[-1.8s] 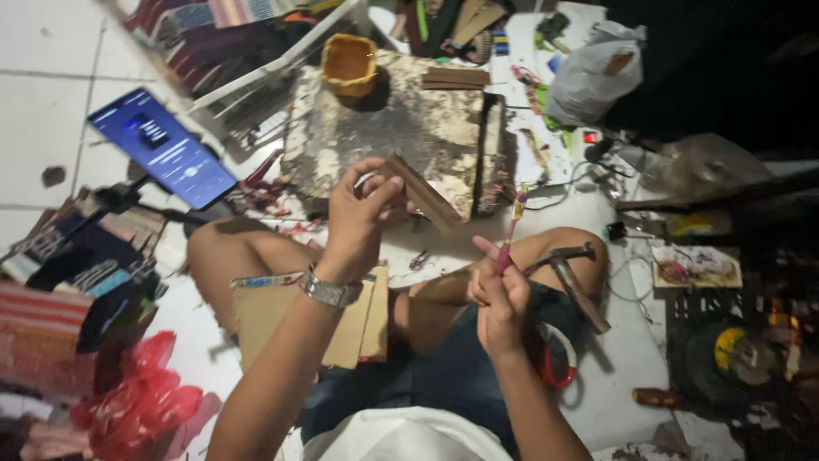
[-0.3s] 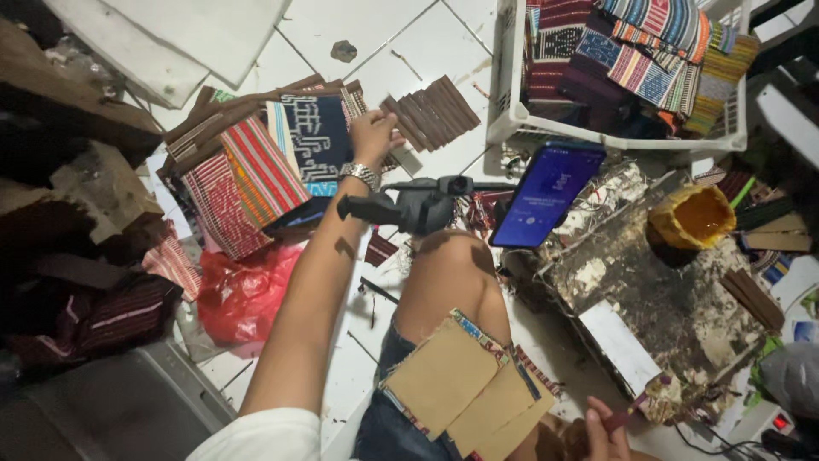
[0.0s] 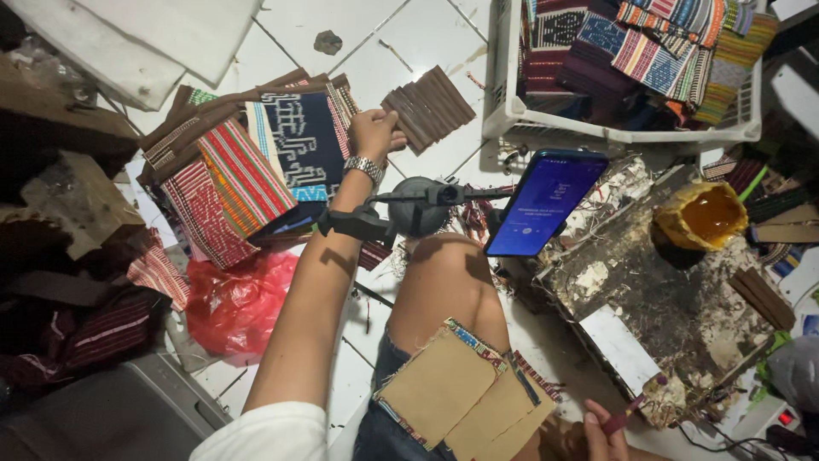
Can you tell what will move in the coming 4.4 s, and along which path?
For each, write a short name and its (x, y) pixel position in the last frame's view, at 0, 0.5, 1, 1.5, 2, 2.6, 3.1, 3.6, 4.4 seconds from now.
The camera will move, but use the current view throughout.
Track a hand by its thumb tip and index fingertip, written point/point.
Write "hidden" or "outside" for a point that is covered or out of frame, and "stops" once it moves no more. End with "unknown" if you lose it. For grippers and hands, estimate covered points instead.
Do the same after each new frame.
pink toothbrush: (635, 405) (639, 409) outside outside outside outside outside (682, 433) (683, 421)
brown strip: (767, 295) (767, 295) (767, 295) (767, 295) (761, 286) outside (704, 420) (683, 409) (685, 397)
left hand: (396, 113)/(396, 119) (393, 112)/(392, 126) (373, 236)/(369, 262) (657, 440)/(646, 420) (748, 276)/(752, 273) outside (712, 447)/(701, 424) (727, 401)/(731, 386) (731, 388)/(732, 382)
right hand: (588, 415)/(585, 404) (593, 422)/(590, 406) outside outside outside outside outside/(672, 449) (650, 428)/(643, 424) (648, 415)/(638, 420)

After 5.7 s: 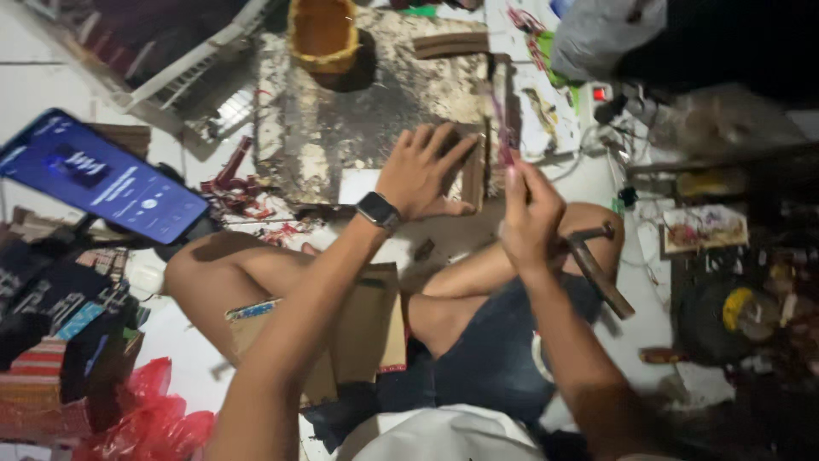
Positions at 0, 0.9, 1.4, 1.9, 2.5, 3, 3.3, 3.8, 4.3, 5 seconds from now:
pink toothbrush: (503, 138) (364, 44) (469, 58) (605, 75) (520, 218) (554, 167) (466, 84) (353, 34) (352, 26) outside
left hand: (475, 216)/(473, 138) (474, 211)/(455, 148) (473, 203)/(475, 133) (474, 203)/(477, 137) (474, 206)/(476, 137) (473, 208)/(475, 138) (473, 207)/(471, 141) (472, 208)/(436, 179) (472, 210)/(438, 176) (472, 208)/(467, 143)
right hand: (511, 171)/(507, 159) (391, 40)/(382, 43) outside (647, 103)/(631, 97) (541, 224)/(534, 219) (570, 185)/(568, 173) (497, 100)/(488, 85) (373, 43)/(367, 32) (374, 34)/(366, 23) outside

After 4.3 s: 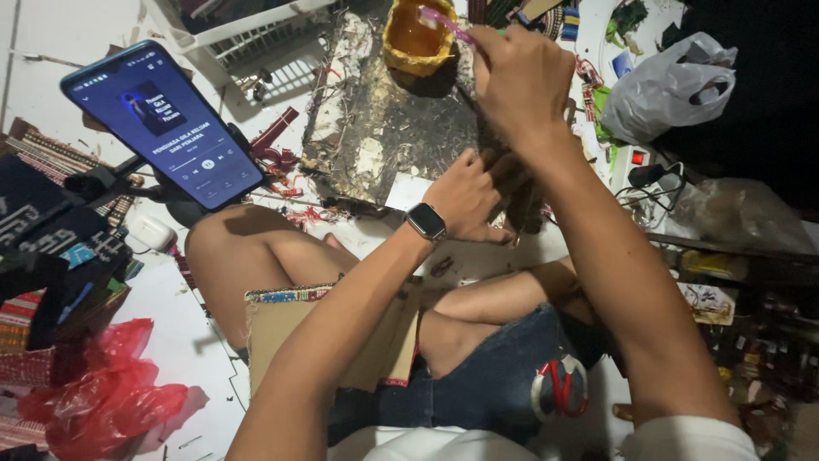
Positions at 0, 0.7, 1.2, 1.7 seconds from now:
pink toothbrush: (456, 31) (533, 19) outside (603, 241)
left hand: (513, 240)/(482, 197) (513, 238)/(524, 173) (513, 237)/(537, 170) (512, 241)/(532, 176)
right hand: (475, 45)/(471, 32) (571, 25)/(555, 25) outside (627, 252)/(623, 243)

